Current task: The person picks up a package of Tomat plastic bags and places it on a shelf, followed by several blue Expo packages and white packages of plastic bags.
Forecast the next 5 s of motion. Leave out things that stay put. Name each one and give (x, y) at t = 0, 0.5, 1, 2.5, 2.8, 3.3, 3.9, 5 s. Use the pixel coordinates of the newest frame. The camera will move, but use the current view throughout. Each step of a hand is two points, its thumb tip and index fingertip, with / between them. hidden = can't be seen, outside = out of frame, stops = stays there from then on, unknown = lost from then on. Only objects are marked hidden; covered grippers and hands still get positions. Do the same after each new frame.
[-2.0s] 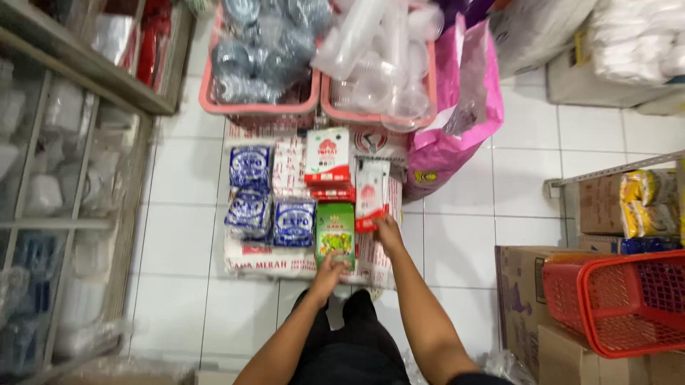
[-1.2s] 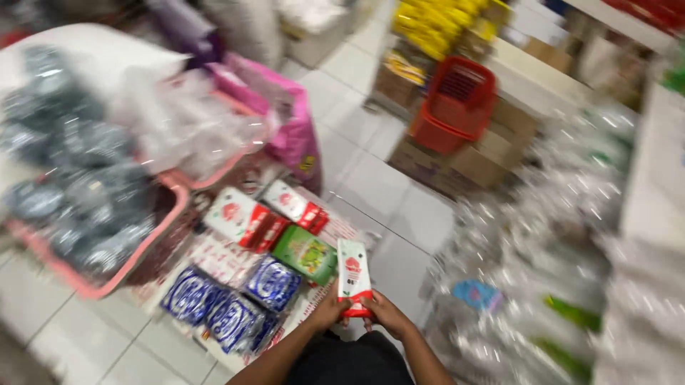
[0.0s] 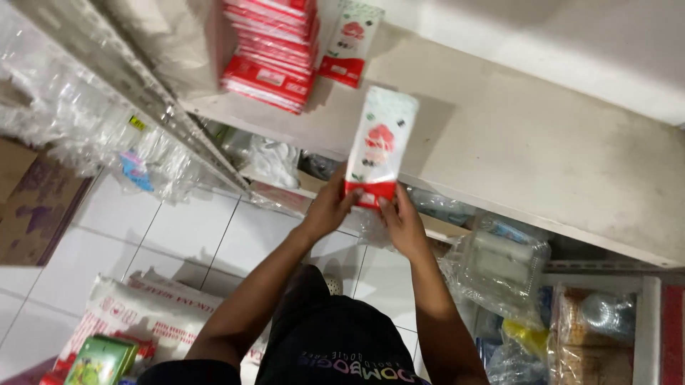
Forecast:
white and red Tomat bag pack: (380, 147) (361, 49) (345, 67) stops
white and red Tomat bag pack: outside outside outside outside outside outside outside (164, 195)
left hand: (360, 191)/(354, 158) (361, 94)/(355, 76) (357, 134)/(357, 118) (143, 341)/(144, 336) (147, 337)/(153, 336) (156, 334)/(175, 341) (129, 286)/(146, 290) (271, 246)/(272, 226)
right hand: (381, 198)/(382, 181) (371, 79)/(365, 63) (377, 106)/(378, 99) (164, 309)/(171, 311) (150, 312)/(160, 310) (160, 339)/(160, 335) (103, 278)/(107, 277) (294, 242)/(296, 241)

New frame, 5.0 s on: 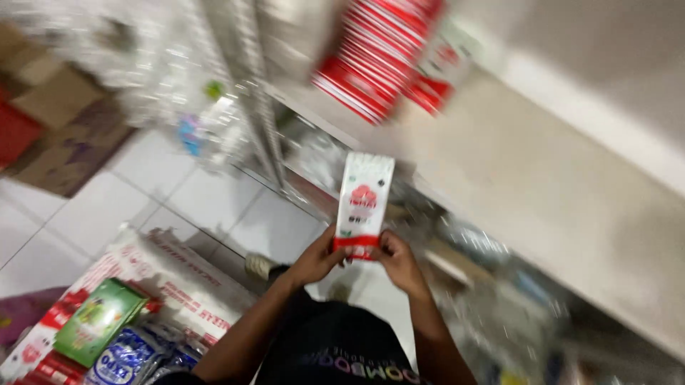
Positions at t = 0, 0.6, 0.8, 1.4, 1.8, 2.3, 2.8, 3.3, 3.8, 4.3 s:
white and red Tomat bag pack: (363, 206) (517, 176) (524, 92) outside hidden hidden hidden hidden hidden hidden
white and red Tomat bag pack: (39, 338) (39, 338) (39, 338) (39, 338) (39, 338) (39, 338) (85, 362) (94, 345) (111, 238) (234, 173)
left hand: (350, 250)/(351, 227) (435, 229)/(441, 193) (433, 159)/(438, 140) (454, 107)/(453, 85) (290, 177)/(296, 166) (197, 239)/(198, 235) (174, 317)/(179, 329) (181, 298)/(184, 316) (175, 241)/(168, 235) (259, 210)/(260, 191)
right hand: (370, 249)/(372, 248) (462, 223)/(466, 224) (459, 153)/(460, 152) (483, 61)/(482, 65) (301, 172)/(298, 178) (201, 207)/(205, 211) (166, 311)/(165, 307) (177, 298)/(180, 296) (184, 226)/(194, 229) (278, 201)/(274, 192)

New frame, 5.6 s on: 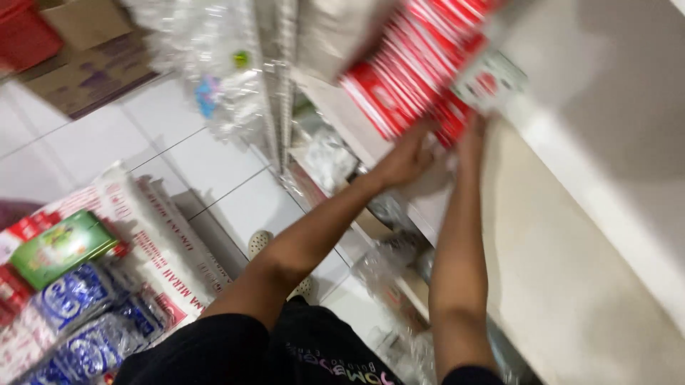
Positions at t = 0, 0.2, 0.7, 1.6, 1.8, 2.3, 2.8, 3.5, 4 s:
white and red Tomat bag pack: (478, 92) (488, 125) hidden hidden hidden hidden hidden hidden hidden
white and red Tomat bag pack: (10, 246) (10, 246) (10, 246) (100, 242) (88, 238) (85, 203) (106, 175) (287, 184) (479, 121)
left hand: (428, 153)/(438, 122) (344, 185)/(349, 167) (159, 210)/(160, 205) (131, 224)/(144, 234) (129, 225)/(140, 237) (114, 201)/(115, 209) (146, 194)/(120, 187) (281, 218)/(285, 185) (426, 131)/(428, 109)
right hand: (472, 103)/(487, 99) (465, 190)/(464, 181) (180, 202)/(181, 206) (131, 227)/(140, 226) (124, 228)/(129, 225) (120, 194)/(121, 195) (166, 189)/(154, 176) (301, 229)/(310, 193) (445, 148)/(461, 127)

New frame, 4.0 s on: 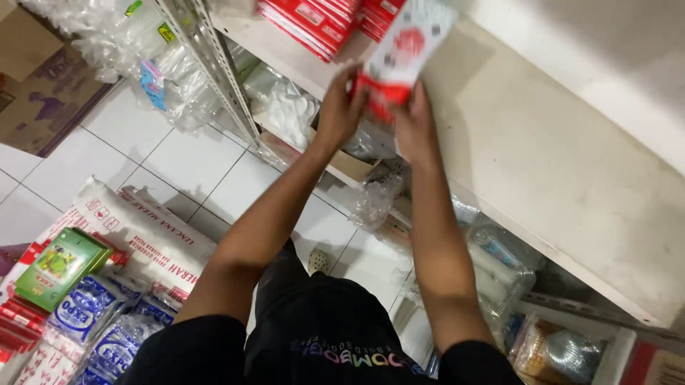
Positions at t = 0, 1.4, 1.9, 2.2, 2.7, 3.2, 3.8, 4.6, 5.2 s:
white and red Tomat bag pack: outside outside outside (40, 279) (22, 267) (9, 213) (121, 149) outside outside
left hand: (365, 86)/(360, 62) (163, 251)/(165, 248) (137, 230)/(137, 238) (151, 229)/(161, 232) (147, 222)/(145, 230) (118, 206)/(115, 206) (201, 192)/(180, 175) (389, 15)/(377, 3) (348, 79)/(356, 73)
right hand: (389, 98)/(399, 71) (126, 225)/(130, 230) (148, 228)/(150, 229) (141, 249)/(141, 245) (115, 245)/(123, 246) (138, 183)/(140, 190) (205, 186)/(206, 181) (409, 17)/(412, 7) (405, 57)/(408, 36)

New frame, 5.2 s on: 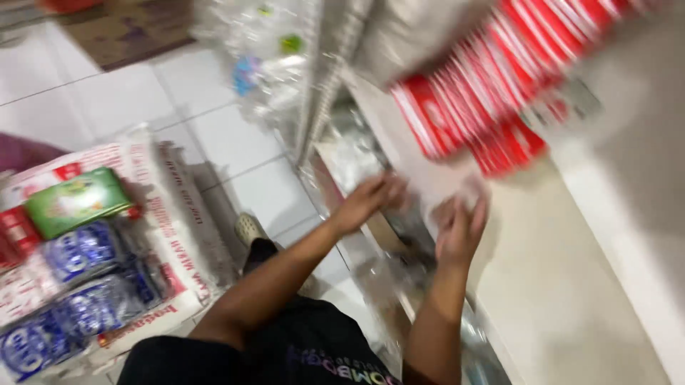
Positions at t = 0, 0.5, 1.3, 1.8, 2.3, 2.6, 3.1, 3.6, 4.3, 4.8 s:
white and red Tomat bag pack: (43, 182) (43, 182) (43, 182) (56, 224) (115, 110) (184, 109) (330, 99) (554, 66) (548, 66) (548, 66)
left hand: (394, 186)/(405, 182) (218, 216)/(229, 215) (152, 217)/(162, 229) (165, 214)/(172, 220) (194, 160)/(204, 163) (240, 154)/(242, 148) (323, 155)/(329, 135) (498, 104)/(497, 78) (410, 159)/(409, 147) (236, 240)/(233, 237)
right hand: (457, 200)/(470, 178) (253, 214)/(253, 216) (171, 211)/(174, 207) (155, 233)/(165, 233) (195, 135)/(200, 139) (251, 161)/(254, 167) (329, 174)/(329, 169) (512, 115)/(521, 103) (469, 164)/(476, 156) (267, 216)/(269, 220)

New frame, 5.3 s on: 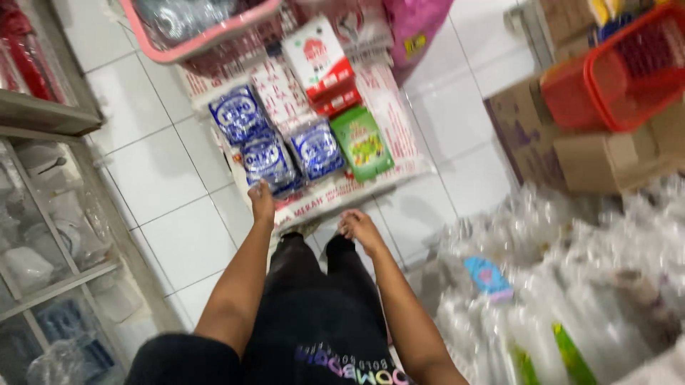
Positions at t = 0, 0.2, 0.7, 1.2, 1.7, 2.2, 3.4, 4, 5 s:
blue Expo bag pack: (267, 161) (260, 173) (285, 169) (406, 308) outside outside hidden hidden outside
blue Expo bag pack: hidden hidden hidden (340, 166) (340, 166) (340, 166) (340, 166) (338, 176) outside
left hand: (263, 175)/(258, 179) (252, 191)/(252, 192) (258, 183)/(261, 171) (376, 282)/(387, 263) outside outside (364, 248)/(367, 240) (327, 191)/(324, 186) outside
right hand: (347, 218)/(343, 218) (342, 212)/(337, 214) (328, 191)/(322, 192) (404, 320)/(414, 306) outside outside (380, 293)/(378, 284) (344, 181)/(356, 183) outside

